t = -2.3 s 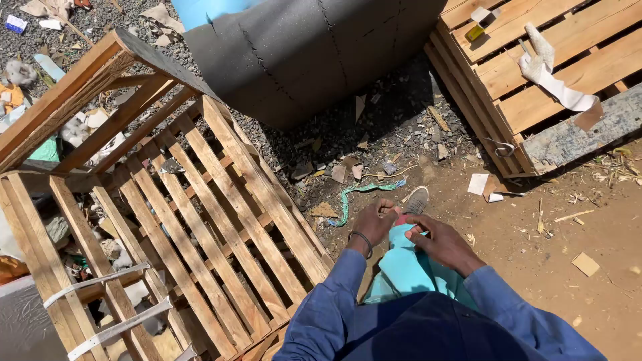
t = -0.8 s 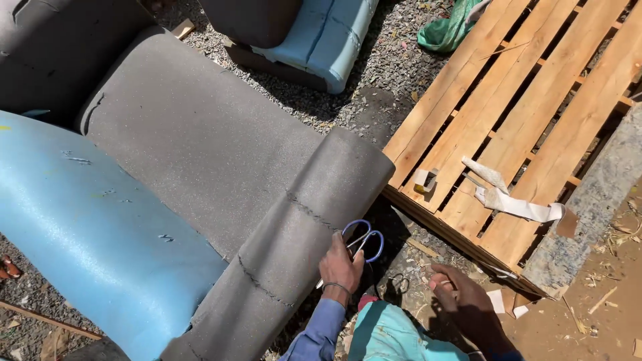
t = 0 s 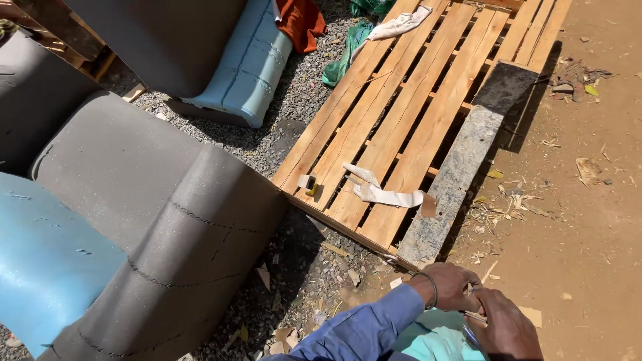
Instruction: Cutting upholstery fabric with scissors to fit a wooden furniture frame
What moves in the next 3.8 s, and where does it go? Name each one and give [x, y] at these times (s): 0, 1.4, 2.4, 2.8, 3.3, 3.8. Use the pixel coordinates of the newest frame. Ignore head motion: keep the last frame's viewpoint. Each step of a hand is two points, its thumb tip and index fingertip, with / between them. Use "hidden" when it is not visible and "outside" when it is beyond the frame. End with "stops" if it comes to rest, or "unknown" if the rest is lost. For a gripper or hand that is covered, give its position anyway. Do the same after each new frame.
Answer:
blue-handled scissors: [471, 317] outside outside outside outside outside
left hand: [482, 306]/[478, 289] outside outside outside outside outside
right hand: [469, 318]/[476, 296] outside unknown

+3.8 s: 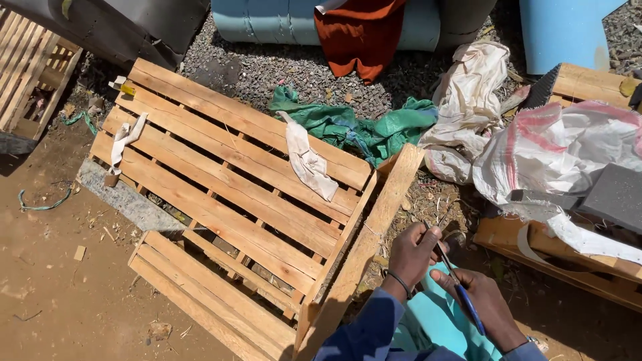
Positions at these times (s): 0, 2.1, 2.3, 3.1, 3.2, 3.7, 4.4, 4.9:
blue-handled scissors: [456, 282] hidden outside [453, 125] [440, 118] [336, 334] [266, 302] [360, 349]
orange fabric with white backing: [359, 36] outside outside [390, 122] [384, 123] [349, 198] [210, 265] [331, 225]
left hand: [439, 227]/[430, 246] outside outside [487, 139]/[462, 157] [467, 166]/[448, 188] [317, 217]/[323, 228] [108, 349]/[117, 330] [318, 327]/[290, 343]

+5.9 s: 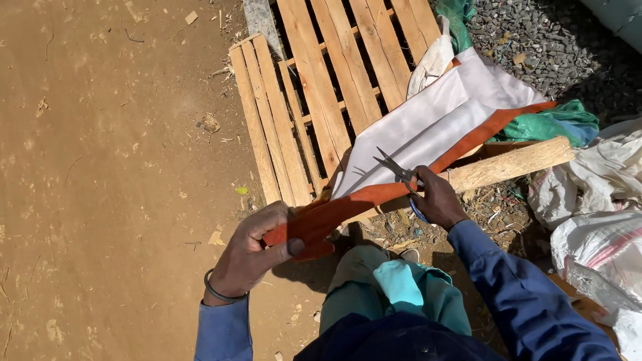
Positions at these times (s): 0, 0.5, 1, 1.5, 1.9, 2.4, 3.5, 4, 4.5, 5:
blue-handled scissors: [404, 178] [451, 124] [445, 98] [374, 170] [408, 155] [461, 73] [381, 199] [476, 123] [498, 182] [523, 249]
orange fabric with white backing: [416, 150] [347, 117] [335, 93] [337, 140] [332, 158] [335, 90] [349, 175] [351, 157] [392, 187] [408, 205]
left hand: [312, 247]/[304, 236] [188, 82]/[189, 87] [191, 117]/[187, 110] [182, 178]/[182, 167] [220, 133]/[212, 125] [165, 104]/[173, 88] [358, 218]/[359, 201] [219, 166]/[212, 158] [307, 245]/[305, 239] [396, 244]/[397, 254]
right hand: [410, 195]/[412, 182] [453, 142]/[464, 133] [442, 119]/[449, 105] [375, 180]/[379, 175] [414, 166]/[410, 154] [452, 119]/[454, 98] [392, 213]/[394, 206] [464, 189]/[467, 173] unknown

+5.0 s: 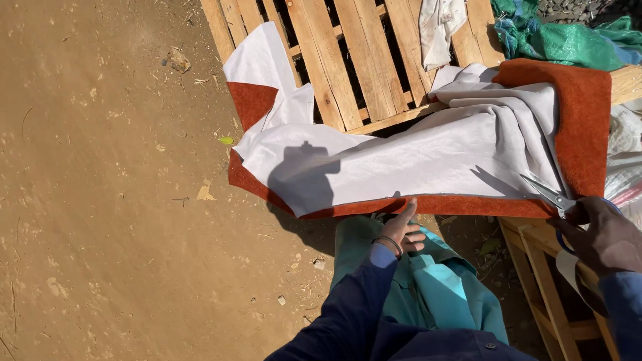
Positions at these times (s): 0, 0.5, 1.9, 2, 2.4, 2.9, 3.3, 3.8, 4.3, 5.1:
blue-handled scissors: [562, 205] [489, 255] [443, 235] [442, 236] [440, 229] [443, 220] [442, 210] [439, 190] [442, 176] [442, 176]
orange fabric with white backing: [426, 155] [419, 153] [406, 149] [403, 156] [404, 155] [407, 155] [408, 155] [410, 155] [409, 155] [404, 143]
left hand: [414, 203]/[410, 209] [411, 203]/[409, 197] [423, 207]/[413, 234] [423, 206]/[414, 232] [421, 204]/[416, 223] [422, 207]/[421, 219] [422, 217]/[421, 218] [421, 223]/[422, 211] [424, 209]/[417, 225] [400, 223]/[395, 229]
right hand: [551, 217]/[571, 218] [483, 257]/[482, 269] [431, 237]/[421, 228] [432, 234]/[418, 229] [427, 233]/[421, 226] [435, 224]/[441, 260] [430, 207]/[438, 246] [423, 186]/[430, 222] [422, 172]/[432, 202] [432, 178]/[445, 199]

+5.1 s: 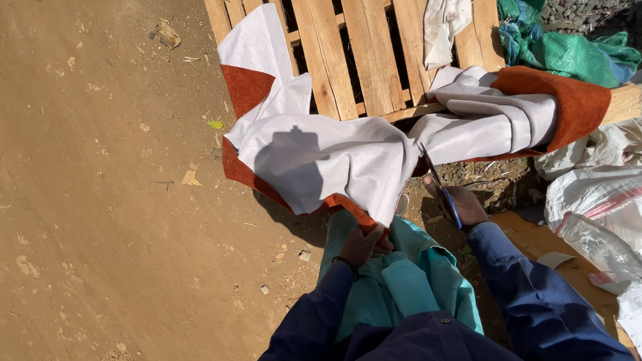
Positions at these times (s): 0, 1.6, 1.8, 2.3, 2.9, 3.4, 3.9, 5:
blue-handled scissors: [437, 183] hidden [515, 161] [455, 166] [440, 201] [407, 236] [405, 213] [407, 204]
orange fabric with white backing: [401, 145] [450, 155] [429, 126] [405, 147] [399, 143] [399, 156] stops
left hand: [392, 227]/[386, 232] [354, 137]/[349, 143] [327, 149]/[321, 157] [385, 194]/[382, 202] [373, 165]/[370, 162] [376, 176]/[377, 172] [386, 178]/[387, 175] [387, 198]/[394, 197]

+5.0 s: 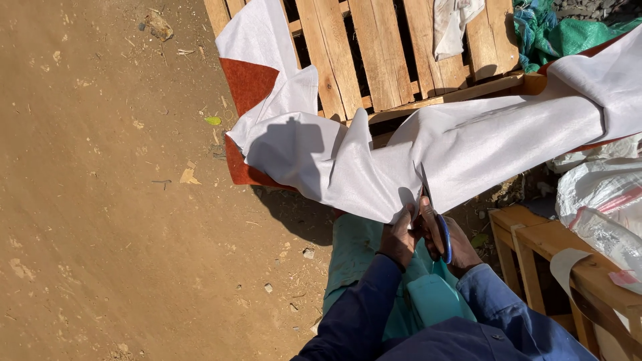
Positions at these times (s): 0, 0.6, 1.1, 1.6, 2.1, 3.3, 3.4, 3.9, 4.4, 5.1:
blue-handled scissors: [431, 205] [429, 191] [424, 182] [416, 156] [403, 135] [388, 112] [392, 115] [399, 129] [385, 94] [36, 193]
orange fabric with white backing: [421, 155] [418, 144] [416, 131] [408, 126] [404, 109] [394, 109] [401, 107] [431, 123] [469, 109] [469, 109]
smaller orange and white fabric piece: hidden hidden hidden hidden hidden hidden hidden hidden [246, 132] [17, 146]
left hand: [410, 199]/[415, 197] [399, 203]/[397, 200] [390, 205]/[388, 201] [371, 211]/[372, 205] [345, 205]/[346, 198] [287, 207]/[302, 202] [288, 205]/[299, 200] [272, 193]/[281, 193] [228, 186]/[239, 189] outside
right hand: [419, 207]/[423, 238] [414, 182]/[426, 224] [411, 174]/[427, 210] [402, 149]/[407, 197] [387, 127]/[392, 172] [379, 99]/[366, 136] [384, 102]/[391, 137] [393, 114]/[381, 160] [379, 79]/[372, 142] [41, 205]/[22, 185]

